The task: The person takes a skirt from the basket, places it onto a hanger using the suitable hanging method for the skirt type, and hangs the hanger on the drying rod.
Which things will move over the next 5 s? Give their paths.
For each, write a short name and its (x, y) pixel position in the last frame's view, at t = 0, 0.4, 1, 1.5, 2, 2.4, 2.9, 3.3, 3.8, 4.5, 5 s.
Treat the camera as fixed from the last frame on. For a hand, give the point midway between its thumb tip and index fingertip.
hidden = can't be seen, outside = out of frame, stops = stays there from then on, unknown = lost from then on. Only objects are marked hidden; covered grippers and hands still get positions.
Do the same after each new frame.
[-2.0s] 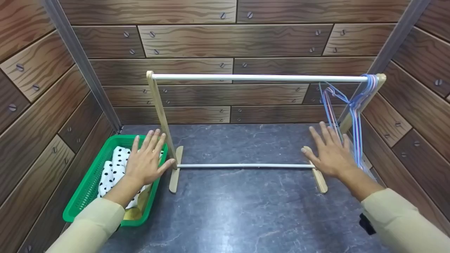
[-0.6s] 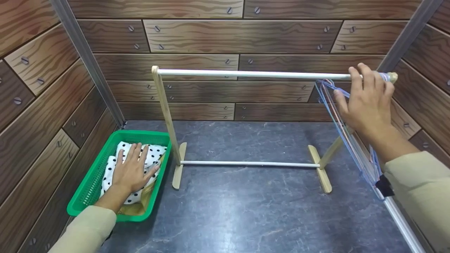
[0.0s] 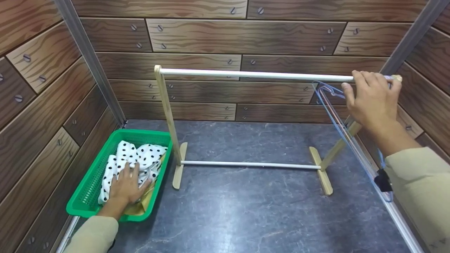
white skirt with black polka dots: (129, 167) (131, 169) (130, 168) (131, 167) (132, 169) (138, 163) (138, 165) (141, 164) (145, 167) (148, 166) (158, 164)
left hand: (153, 173) (151, 182) (150, 183) (151, 182) (142, 176) (134, 167) (130, 165) (133, 161) (140, 158) (143, 160) (158, 159)
right hand: (351, 81) (351, 85) (350, 86) (351, 86) (350, 85) (350, 85) (350, 85) (350, 86) (349, 87) stops

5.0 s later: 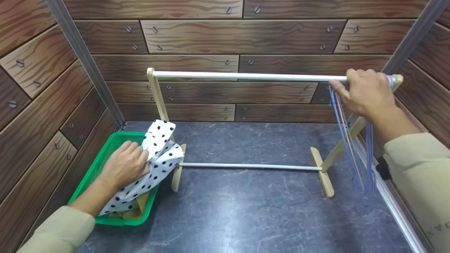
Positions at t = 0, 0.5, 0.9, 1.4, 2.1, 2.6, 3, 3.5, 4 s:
white skirt with black polka dots: (151, 169) (161, 170) (165, 173) (177, 171) (230, 184) (220, 193) (225, 195) stops
left hand: (152, 162) (177, 162) (188, 159) (203, 158) (224, 152) (233, 154) (228, 160) (216, 171) (212, 177)

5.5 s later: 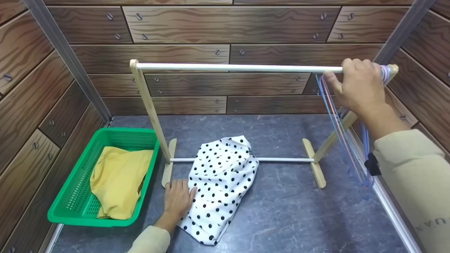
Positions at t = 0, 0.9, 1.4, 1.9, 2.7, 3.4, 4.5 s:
left hand: (198, 188) (194, 195) (195, 197) (198, 196) stops
right hand: (340, 80) (339, 80) (343, 80) (345, 84) (286, 133) (253, 160) (238, 180)

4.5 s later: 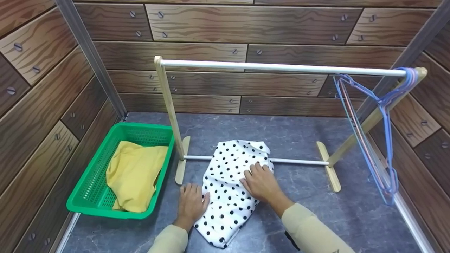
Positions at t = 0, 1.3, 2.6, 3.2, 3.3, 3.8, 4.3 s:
white skirt with black polka dots: (231, 191) (243, 193) (247, 201) (247, 205) stops
left hand: (211, 194) (215, 186) (224, 187) stops
right hand: (252, 179) (253, 207) (239, 184) (229, 185) (230, 185) (237, 181) (245, 180)

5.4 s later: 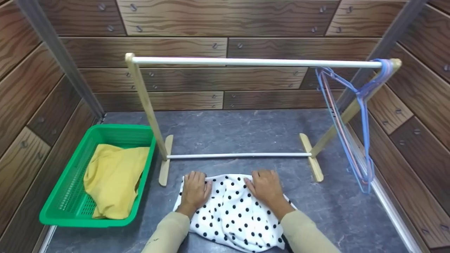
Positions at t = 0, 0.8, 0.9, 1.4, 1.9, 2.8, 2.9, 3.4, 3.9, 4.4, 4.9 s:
white skirt with black polka dots: (234, 210) (234, 213) (234, 213) (234, 213) (234, 208) (240, 161) (239, 161) (236, 176) stops
left hand: (215, 181) (214, 182) (214, 180) (212, 180) (209, 177) (208, 134) (211, 134) (217, 142) (214, 145) (239, 157) (235, 158)
right hand: (257, 180) (258, 188) (258, 186) (260, 186) (263, 180) (273, 135) (269, 135) (243, 152) (248, 154) (248, 157) (256, 158)

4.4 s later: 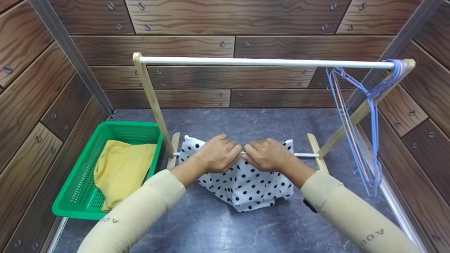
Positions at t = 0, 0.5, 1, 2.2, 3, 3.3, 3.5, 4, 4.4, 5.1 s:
white skirt with black polka dots: (240, 179) (241, 178) (241, 178) (245, 176) (249, 180) (251, 179) (251, 177) (254, 181) (258, 175) (262, 165)
left hand: (244, 157) (240, 157) (237, 158) (220, 152) (231, 153) (227, 149) (224, 148) (240, 153) (235, 153) (228, 159)
right hand: (253, 157) (261, 158) (272, 159) (277, 159) (251, 157) (257, 157) (259, 156) (251, 151) (261, 142) (275, 125)

